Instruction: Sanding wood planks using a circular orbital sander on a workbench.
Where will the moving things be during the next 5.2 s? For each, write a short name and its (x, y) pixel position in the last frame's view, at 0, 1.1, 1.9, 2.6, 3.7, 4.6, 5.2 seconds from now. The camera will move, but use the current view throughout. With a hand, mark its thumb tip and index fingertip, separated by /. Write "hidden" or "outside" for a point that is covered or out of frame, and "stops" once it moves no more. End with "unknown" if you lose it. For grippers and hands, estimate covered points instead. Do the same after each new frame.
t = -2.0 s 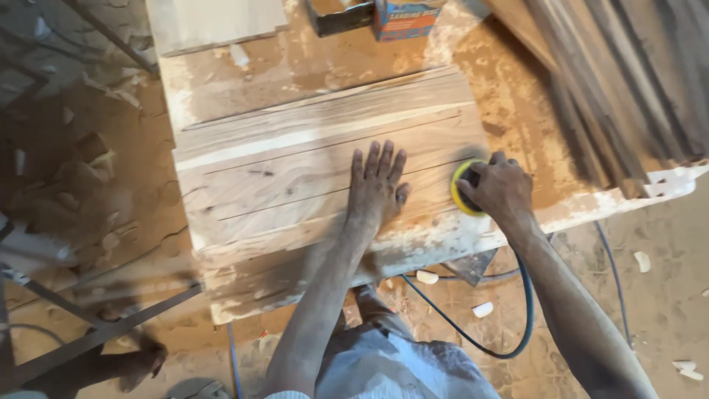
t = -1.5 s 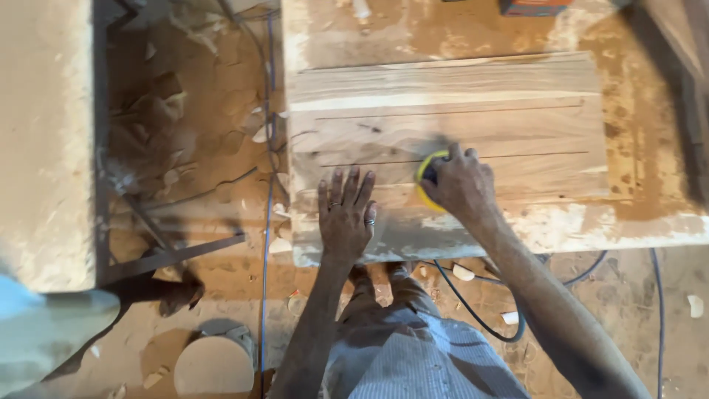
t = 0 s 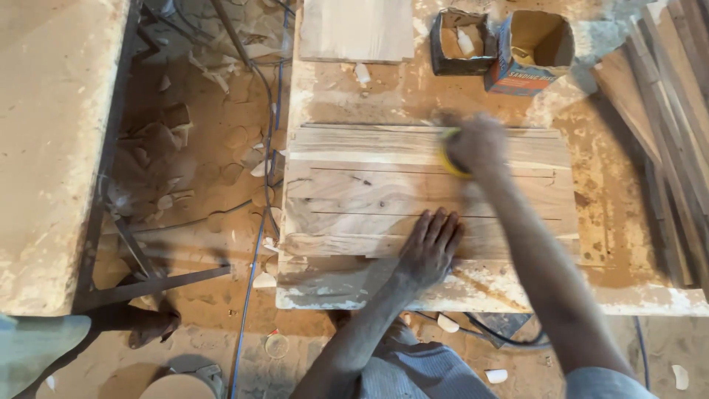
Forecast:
orbital sander with yellow pad: (461, 152) (502, 135) (525, 252) (705, 384) (705, 319) (693, 313) (680, 287)
wide light wooden plank: (427, 194) (427, 194) (427, 194) (461, 240) (454, 314) (443, 318) (439, 295)
left hand: (463, 261)/(461, 223) (447, 250)/(454, 221) (444, 260)/(452, 225) (472, 263)/(474, 253) (486, 303)/(483, 292) (504, 313)/(477, 294) (508, 302)/(477, 281)
right hand: (450, 132)/(459, 129) (486, 121)/(507, 115) (512, 244)/(532, 217) (690, 385)/outside (704, 316)/outside (692, 316)/outside (679, 292)/(694, 258)

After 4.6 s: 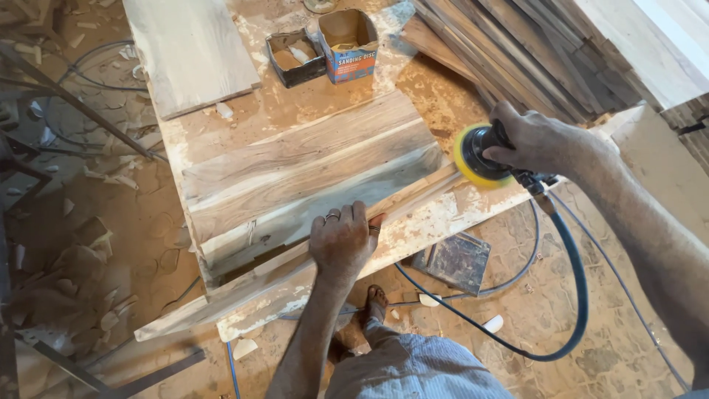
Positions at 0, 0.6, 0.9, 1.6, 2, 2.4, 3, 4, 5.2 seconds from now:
orbital sander with yellow pad: (493, 153) (480, 141) (493, 150) (413, 180) (336, 200) (283, 222) (339, 199) (411, 174) (422, 153)
wide light wooden plank: (338, 246) (331, 233) (331, 233) (345, 212) (338, 226) (359, 204) (359, 209) (357, 218) (349, 203)
left hand: (381, 220)/(354, 215) (384, 212)/(356, 208) (376, 206)/(352, 199) (247, 260)/(224, 257) (247, 254)/(230, 249) (246, 258)/(236, 239) (257, 250)/(243, 247) (248, 270)/(189, 277) (203, 256)/(176, 251)
right hand: (489, 154)/(500, 127) (477, 143)/(480, 118) (489, 171)/(518, 136) (410, 196)/(420, 158) (334, 220)/(345, 180) (285, 242)/(278, 200) (332, 220)/(345, 180) (396, 176)/(399, 152) (418, 169)/(448, 133)

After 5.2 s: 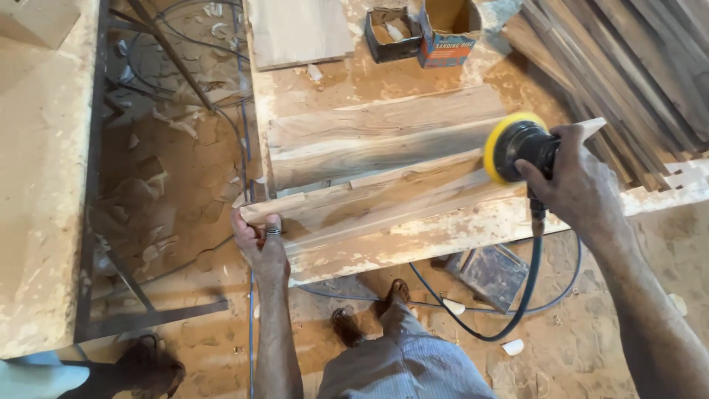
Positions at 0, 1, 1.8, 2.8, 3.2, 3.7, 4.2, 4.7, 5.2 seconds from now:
orbital sander with yellow pad: (525, 151) (263, 217) (273, 201) (583, 315) (607, 295) (550, 262) (574, 250) (596, 242) (552, 255)
wide light wooden plank: (421, 191) (430, 195) (440, 185) (436, 219) (430, 219) (418, 230) (417, 226) (422, 225) (425, 224)
left hand: (277, 212)/(253, 203) (279, 215)/(257, 197) (276, 228)/(255, 214) (444, 206)/(419, 196) (498, 212)/(464, 191) (462, 245)/(456, 219) (473, 238)/(474, 215) (480, 236)/(475, 216) (492, 234)/(473, 217)
right hand: (517, 166)/(559, 135) (263, 237)/(254, 187) (270, 216)/(260, 169) (591, 326)/(638, 315) (631, 287)/(634, 282) (563, 242)/(550, 245) (589, 233)/(571, 233) (624, 233)/(602, 228) (561, 233)/(541, 238)

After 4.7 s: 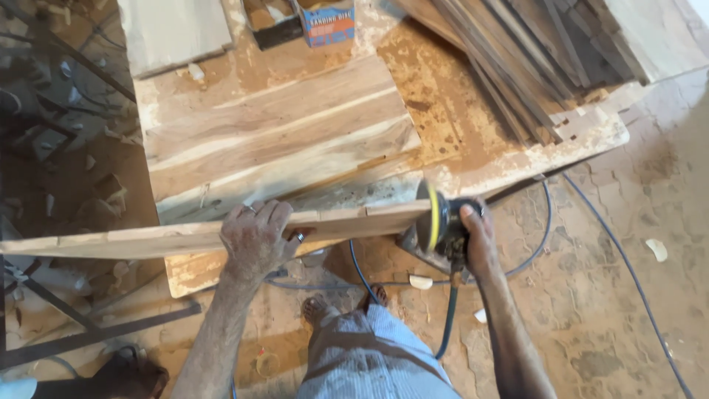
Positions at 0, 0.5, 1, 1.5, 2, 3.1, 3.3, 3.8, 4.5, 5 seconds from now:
orbital sander with yellow pad: (446, 222) (435, 235) (428, 201) (428, 235) (409, 235) (473, 251) (515, 281) (527, 289) (503, 277) (533, 262)
wide light wooden plank: (222, 236) (221, 235) (223, 230) (221, 225) (214, 220) (234, 201) (295, 101) (183, 99) (89, 153) (233, 248)
left hand: (307, 235)/(287, 217) (316, 232)/(286, 219) (311, 232)/(287, 216) (301, 222)/(281, 203) (306, 215)/(274, 199) (302, 178)/(256, 173) (191, 123)/(173, 139) (118, 179)/(140, 175) (293, 166)/(240, 149) (138, 206)/(159, 230)
right hand: (467, 210)/(456, 205) (439, 212)/(428, 218) (422, 183)/(419, 186) (453, 223)/(451, 218) (432, 236)/(427, 236) (484, 247)/(517, 258) (527, 275)/(553, 289) (542, 289)/(564, 303) (517, 279)/(538, 289) (541, 269)/(572, 271)

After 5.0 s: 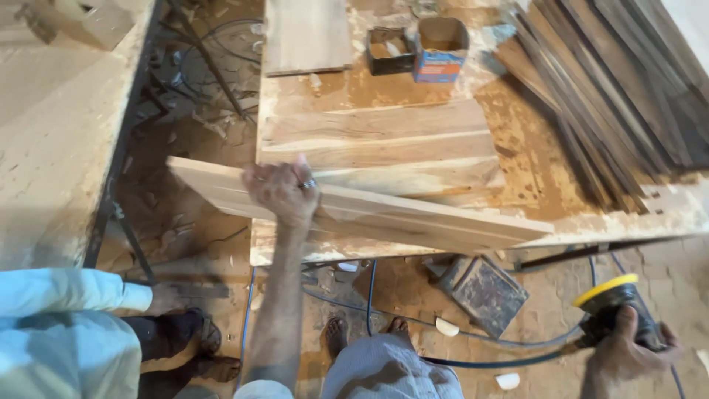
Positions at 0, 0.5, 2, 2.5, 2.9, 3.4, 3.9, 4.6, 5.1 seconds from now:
orbital sander with yellow pad: (615, 310) (555, 303) (556, 265) (532, 281) (510, 279) (523, 248) (523, 248) (506, 234) (521, 211)
wide light wooden plank: (357, 213) (374, 218) (351, 217) (350, 215) (347, 213) (345, 215) (351, 215) (357, 193) (348, 194)
left hand: (299, 156)/(300, 182) (369, 194)/(351, 185) (405, 237)/(402, 217) (413, 234)/(401, 216) (411, 233)/(398, 214) (400, 239)/(401, 216) (405, 237)/(401, 218) (426, 204)/(397, 185) (421, 198)/(396, 179)
right hand: (624, 319)/(659, 329) (558, 302)/(602, 305) (585, 257)/(560, 253) (556, 261)/(533, 264) (527, 260)/(509, 268) (525, 226)/(516, 234) (524, 226)/(516, 235) (530, 236)/(521, 238) (547, 211)/(535, 217)

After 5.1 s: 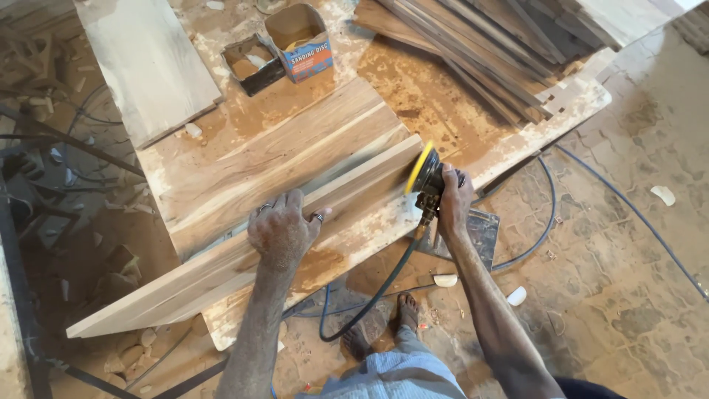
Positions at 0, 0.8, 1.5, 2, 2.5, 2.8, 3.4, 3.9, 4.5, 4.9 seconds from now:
orbital sander with yellow pad: (430, 175) (437, 114) (450, 112) (364, 161) (329, 186) (451, 117) (289, 199) (167, 272) (193, 257) (179, 274)
wide light wooden plank: (255, 246) (301, 233) (309, 220) (304, 224) (294, 233) (331, 207) (295, 221) (315, 201) (309, 204) (299, 211)
left hand: (331, 212)/(298, 206) (365, 191)/(340, 178) (211, 276)/(179, 277) (198, 287)/(161, 290) (194, 296)/(154, 302) (194, 291)/(162, 297) (196, 270)/(167, 274) (211, 263)/(180, 266) (206, 262)/(178, 263) (194, 273)/(164, 274)
right hand: (451, 166)/(445, 175) (420, 103)/(446, 79) (429, 113)/(464, 74) (360, 170)/(377, 124) (323, 197)/(332, 150) (439, 129)/(467, 83) (289, 213)/(298, 167) (169, 288)/(156, 243) (189, 274)/(181, 217) (179, 285)/(165, 239)

